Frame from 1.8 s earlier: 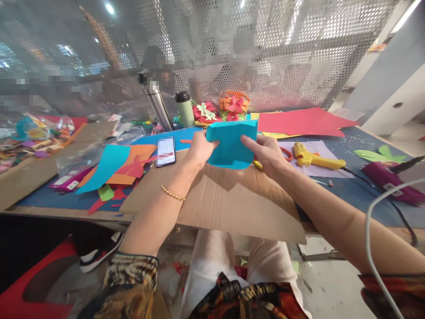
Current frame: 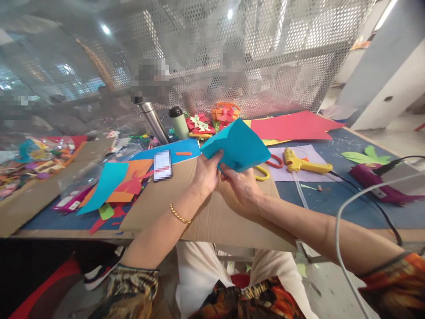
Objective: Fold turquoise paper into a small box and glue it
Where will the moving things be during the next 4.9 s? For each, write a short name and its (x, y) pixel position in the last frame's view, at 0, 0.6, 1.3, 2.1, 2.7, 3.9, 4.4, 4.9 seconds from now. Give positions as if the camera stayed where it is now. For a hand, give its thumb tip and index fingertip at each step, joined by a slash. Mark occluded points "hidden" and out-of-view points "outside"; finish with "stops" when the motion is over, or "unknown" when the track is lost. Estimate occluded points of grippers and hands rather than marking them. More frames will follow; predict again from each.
turquoise folded paper: (236, 146) (221, 141) (225, 164) (227, 167) (231, 174) (241, 196) (245, 196) (248, 203)
left hand: (225, 146)/(216, 148) (209, 139)/(204, 141) (207, 160)/(206, 155) (206, 159)/(210, 160) (212, 161)/(210, 140) (234, 173)/(228, 176) (234, 169)/(225, 177) (235, 173)/(219, 183)
right hand: (214, 162)/(222, 166) (205, 180)/(209, 172) (230, 148)/(228, 142) (228, 152)/(229, 145) (233, 151)/(229, 151) (225, 158)/(236, 166) (221, 163)/(243, 168) (226, 172)/(238, 174)

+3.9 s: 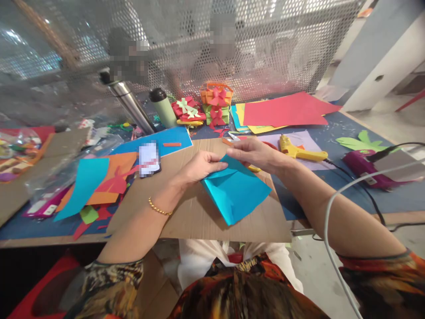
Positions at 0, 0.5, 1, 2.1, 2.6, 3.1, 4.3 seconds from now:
turquoise folded paper: (236, 190) (240, 191) (243, 198) (243, 202) (244, 202) (244, 201) (244, 204)
left hand: (228, 165)/(221, 169) (228, 162)/(218, 171) (229, 167)/(212, 178) (221, 173)/(208, 176) (233, 164)/(213, 177) (225, 164)/(212, 179) (228, 167)/(211, 180)
right hand: (217, 151)/(230, 158) (214, 158)/(237, 161) (220, 167)/(231, 166) (228, 167)/(223, 172) (228, 165)/(225, 171) (220, 165)/(230, 171) (222, 166)/(234, 174)

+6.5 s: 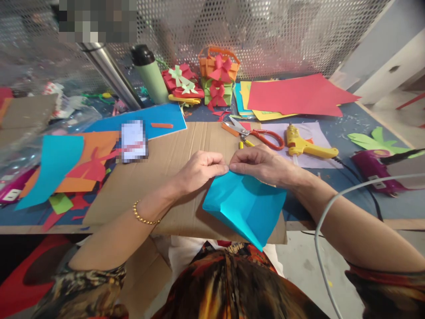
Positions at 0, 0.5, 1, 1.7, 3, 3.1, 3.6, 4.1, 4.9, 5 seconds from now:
turquoise folded paper: (246, 206) (243, 203) (241, 199) (241, 204) (240, 162) (242, 165) (242, 174) (241, 157) (239, 156) (232, 149)
left hand: (225, 166)/(211, 175) (226, 165)/(209, 174) (225, 162)/(212, 172) (231, 167)/(217, 171) (214, 146)/(209, 147) (217, 150)/(214, 147) (214, 153)/(203, 161) (206, 144)/(198, 151) (204, 149)/(218, 151) (200, 143)/(214, 147)
right hand: (220, 165)/(231, 171) (224, 159)/(233, 166) (224, 152)/(232, 165) (224, 159)/(233, 167) (237, 128)/(236, 140) (238, 125)/(238, 141) (232, 127)/(241, 148) (241, 126)/(238, 142) (240, 126)/(231, 137) (246, 117)/(239, 122)

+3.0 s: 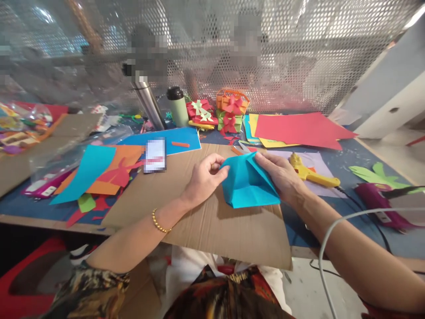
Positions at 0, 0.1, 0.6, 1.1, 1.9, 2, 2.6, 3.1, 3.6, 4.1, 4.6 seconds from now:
turquoise folded paper: (248, 182) (249, 185) (249, 193) (249, 177) (247, 177) (241, 170) (232, 170) (231, 179) (235, 179) (232, 183) (229, 186)
left hand: (225, 166)/(220, 166) (228, 169)/(225, 166) (224, 172)/(215, 178) (218, 163)/(211, 168) (216, 167)/(229, 170) (212, 162)/(224, 167) (213, 159)/(223, 163) (214, 166)/(223, 172) (215, 168)/(223, 173) (212, 170)/(223, 173) (209, 173)/(221, 169)
right hand: (246, 152)/(244, 162) (247, 150)/(246, 163) (242, 152)/(249, 170) (249, 151)/(246, 164) (249, 151)/(240, 159) (254, 144)/(248, 147) (232, 185)/(233, 189) (231, 187)/(238, 189) (229, 185)/(243, 140) (228, 187)/(226, 166) (228, 185)/(224, 168)

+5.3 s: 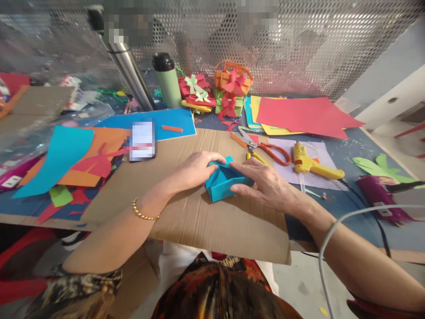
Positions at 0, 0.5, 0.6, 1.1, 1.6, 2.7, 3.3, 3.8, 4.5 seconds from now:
turquoise folded paper: (226, 181) (240, 181) (244, 182) (244, 180) (242, 183) (245, 183) (246, 185) (249, 187) (238, 179)
left hand: (208, 164)/(222, 160) (225, 160)/(238, 158) (226, 161)/(240, 161) (222, 159)/(236, 143) (223, 160)/(231, 162) (222, 163)/(233, 141) (222, 164)/(233, 165) (224, 165)/(237, 164) (223, 162)/(234, 159)
right hand: (226, 187)/(219, 167) (240, 157)/(247, 164) (239, 160)/(250, 164) (240, 154)/(243, 160) (238, 160)/(235, 165) (239, 155)/(241, 167) (238, 157)/(244, 169) (241, 152)/(250, 163) (238, 162)/(240, 166)

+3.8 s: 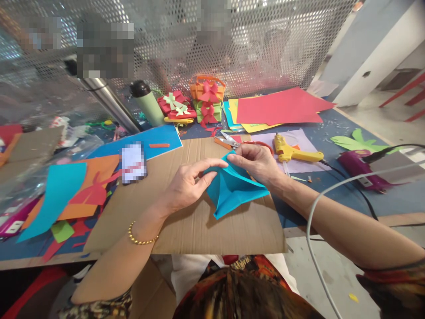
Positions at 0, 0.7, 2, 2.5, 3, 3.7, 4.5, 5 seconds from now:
turquoise folded paper: (235, 185) (225, 180) (235, 188) (233, 188) (234, 189) (232, 191) (231, 193) (229, 193)
right hand: (218, 155)/(234, 163) (222, 164)/(226, 168) (220, 159)/(229, 160) (220, 157)/(235, 166) (219, 160)/(231, 156) (225, 160)/(223, 163) (221, 162)/(221, 167) (220, 167)/(229, 163)

